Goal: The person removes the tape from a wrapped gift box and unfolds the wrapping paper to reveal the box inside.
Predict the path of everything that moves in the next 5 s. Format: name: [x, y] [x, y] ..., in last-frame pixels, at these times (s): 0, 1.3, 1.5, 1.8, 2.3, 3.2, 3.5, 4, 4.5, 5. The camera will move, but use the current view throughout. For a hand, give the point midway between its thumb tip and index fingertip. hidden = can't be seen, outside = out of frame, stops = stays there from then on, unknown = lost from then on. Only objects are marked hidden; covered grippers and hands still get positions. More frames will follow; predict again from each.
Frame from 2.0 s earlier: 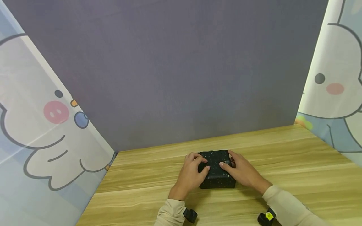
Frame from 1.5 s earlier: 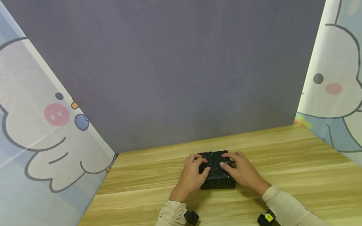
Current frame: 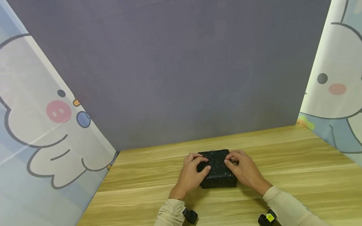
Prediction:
clear tape strip: hidden [227, 161] [228, 161] [228, 160] [230, 159] [232, 160] [233, 160] [238, 160] [244, 161] [246, 160]
right hand: [226, 164] [229, 165] [229, 166] [230, 164] [232, 163] [236, 162] [237, 161] [243, 160] [250, 160] [254, 160]

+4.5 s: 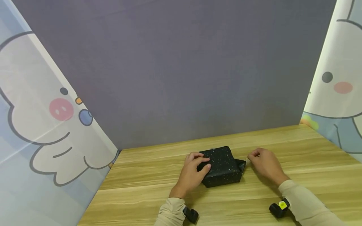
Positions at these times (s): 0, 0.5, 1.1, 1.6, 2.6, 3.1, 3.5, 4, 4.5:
clear tape strip: [247, 160] [248, 160] [241, 156] [232, 148] [220, 144] [217, 144] stops
left hand: [211, 165] [211, 166] [211, 165] [213, 167] [218, 173] [218, 173] [216, 172] stops
right hand: [252, 160] [256, 159] [257, 158] [245, 157] [236, 155] [232, 157] [229, 161] [231, 163] [233, 166]

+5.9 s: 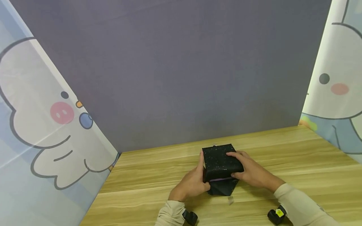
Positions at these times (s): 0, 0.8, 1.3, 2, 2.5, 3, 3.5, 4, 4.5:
black speckled wrapping paper: [221, 167] [222, 167] [223, 167] [222, 163] [221, 163] [225, 164] [231, 163] [240, 164] [240, 164]
purple gift box: [219, 180] [218, 179] [220, 179] [219, 178] [220, 177] [221, 166] stops
left hand: [206, 170] [211, 174] [214, 171] stops
right hand: [230, 166] [232, 165] [238, 163] [237, 155] [230, 159] [238, 151] [242, 153] [255, 162] [251, 173]

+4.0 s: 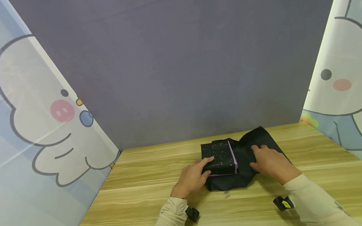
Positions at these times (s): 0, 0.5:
right hand: [256, 159] [252, 170]

